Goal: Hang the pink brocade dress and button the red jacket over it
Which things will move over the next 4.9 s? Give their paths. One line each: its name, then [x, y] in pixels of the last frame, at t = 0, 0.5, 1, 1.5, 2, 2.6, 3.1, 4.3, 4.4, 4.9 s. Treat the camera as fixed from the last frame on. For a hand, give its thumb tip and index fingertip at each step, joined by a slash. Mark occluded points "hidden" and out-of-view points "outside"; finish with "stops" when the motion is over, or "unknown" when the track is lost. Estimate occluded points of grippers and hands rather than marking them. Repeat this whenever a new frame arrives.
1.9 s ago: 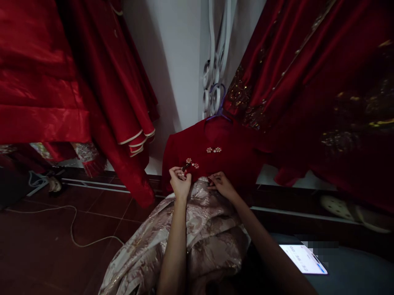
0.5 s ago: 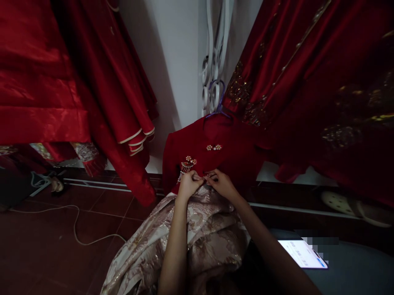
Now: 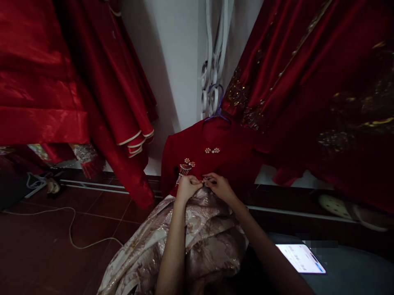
red jacket with flower clasps: [209, 156] [209, 156] [209, 155] [209, 155] [210, 156] [210, 157] [211, 157] [212, 160] [212, 159] [213, 141]
left hand: [202, 185]/[200, 184] [200, 185]/[198, 184] [203, 186]/[198, 185] [205, 185]/[199, 184] [191, 167]/[196, 164] [196, 168]/[196, 169] [200, 161]/[206, 172] [215, 152]/[221, 152] [213, 152]/[221, 151] [188, 137]/[196, 123]
right hand: [205, 181]/[203, 177] [205, 182]/[202, 178] [214, 178]/[210, 176] [205, 183]/[204, 180] [219, 192]/[218, 190] [219, 193]/[217, 192] [221, 192]/[221, 190] [232, 168]/[228, 162] [224, 149]/[222, 140] [224, 136]/[241, 137]

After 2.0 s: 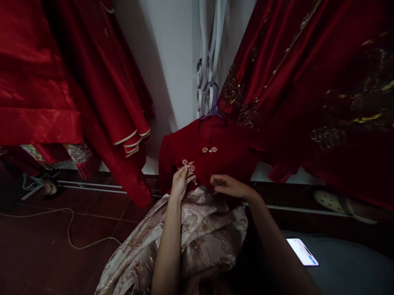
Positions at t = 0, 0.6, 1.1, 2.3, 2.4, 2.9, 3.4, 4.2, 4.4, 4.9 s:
red jacket with flower clasps: [207, 155] [207, 156] [208, 155] [209, 159] [209, 158] [210, 139] [211, 145] [175, 175] stops
pink brocade dress: [191, 234] [191, 234] [191, 234] [191, 234] [191, 234] [191, 234] [191, 234] [197, 220] [198, 219] [193, 225]
left hand: [188, 166]/[193, 163] [192, 167]/[193, 168] [196, 160]/[202, 171] [210, 150]/[216, 151] [209, 151]/[217, 149] [184, 136]/[192, 122] [165, 137]/[166, 137] [178, 135]/[179, 136] [169, 137]/[169, 139] [199, 162]/[198, 163]
right hand: [216, 190]/[215, 189] [215, 191]/[214, 190] [217, 190]/[217, 189] [227, 166]/[223, 160] [219, 147]/[218, 139] [219, 135]/[237, 136] [238, 140]/[250, 146] [257, 135]/[254, 132] [269, 137]/[269, 136] [246, 164]/[245, 164]

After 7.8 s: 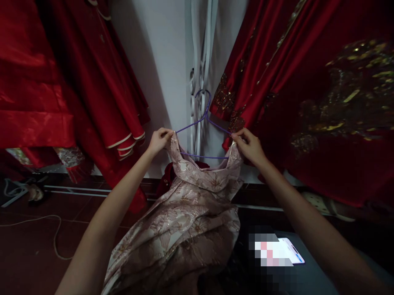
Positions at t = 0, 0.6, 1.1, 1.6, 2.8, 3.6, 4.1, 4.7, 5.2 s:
red jacket with flower clasps: [167, 177] [168, 175] [159, 175] [172, 168] [165, 162] [167, 162] [190, 152] [198, 151] [195, 148]
pink brocade dress: [188, 218] [190, 213] [192, 217] [193, 220] [183, 231] stops
purple hanger: [206, 126] [205, 127] [206, 127] [208, 127] [204, 128] [202, 129] [209, 127] [204, 118] [204, 118]
left hand: [173, 134]/[173, 134] [172, 172]/[167, 172] [158, 166]/[156, 166] [198, 120]/[194, 121] [177, 134]/[174, 137] [174, 139]/[171, 145] [178, 144]/[178, 145] [180, 146]/[178, 147] [182, 145]/[178, 146]
right hand: [235, 136]/[236, 139] [233, 136]/[235, 139] [232, 136]/[235, 138] [236, 140]/[238, 142] [203, 153]/[206, 158] [203, 155]/[209, 158] [242, 133]/[242, 132] [229, 138]/[233, 138] [208, 148]/[214, 147]

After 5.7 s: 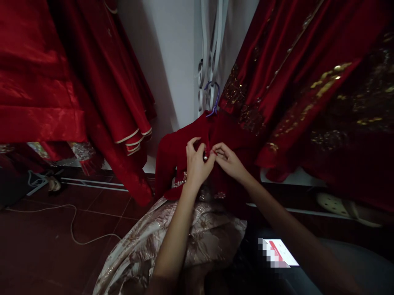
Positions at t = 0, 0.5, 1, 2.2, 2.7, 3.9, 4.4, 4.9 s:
left hand: [212, 153]/[211, 150] [204, 158]/[201, 155] [206, 159]/[207, 157] [214, 158]/[212, 157] [213, 156]/[213, 154] [211, 175]/[208, 164] [191, 167]/[188, 164] [191, 166]/[189, 162]
right hand: [212, 157]/[214, 153] [213, 163]/[213, 153] [213, 158]/[212, 153] [216, 157]/[215, 150] [217, 158]/[216, 150] [233, 167]/[234, 161] [213, 184]/[211, 172] [194, 164]/[192, 157]

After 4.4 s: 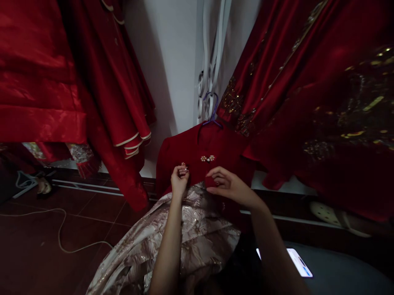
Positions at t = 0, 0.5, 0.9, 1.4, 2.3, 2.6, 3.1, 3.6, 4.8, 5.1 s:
left hand: [189, 173]/[186, 169] [188, 172]/[187, 168] [189, 172]/[188, 167] [189, 172]/[189, 167] [179, 184]/[177, 178] [184, 187]/[183, 182] [186, 182]/[183, 180] [194, 189]/[190, 184] [195, 189]/[197, 186] [194, 188]/[196, 185]
right hand: [211, 191]/[209, 178] [192, 170]/[190, 163] [193, 170]/[191, 162] [194, 169]/[190, 161] [212, 187]/[207, 186] [209, 192]/[207, 192] [203, 194]/[205, 190] [205, 188]/[209, 187] [207, 188]/[210, 187] [201, 185]/[206, 184]

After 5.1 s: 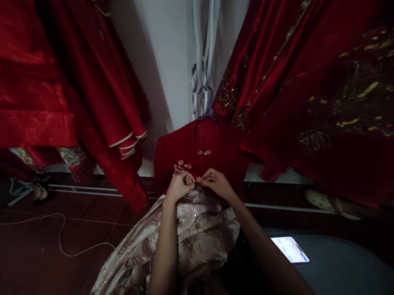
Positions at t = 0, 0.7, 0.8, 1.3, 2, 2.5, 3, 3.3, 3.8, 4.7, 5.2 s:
left hand: [193, 185]/[194, 181] [195, 185]/[195, 182] [196, 185]/[195, 182] [194, 183]/[195, 182] [191, 187]/[194, 184] [188, 195]/[187, 189] [192, 189]/[192, 185] [194, 188]/[193, 185] [194, 185]/[193, 184] [193, 186]/[194, 185] [193, 176]/[190, 172]
right hand: [200, 182]/[204, 180] [197, 182]/[198, 175] [198, 182]/[197, 175] [199, 183]/[196, 175] [199, 186]/[195, 178] [211, 186]/[212, 186] [200, 190]/[202, 183] [199, 187]/[200, 182] [197, 187]/[199, 182] [197, 187]/[198, 182] [202, 190]/[202, 184]

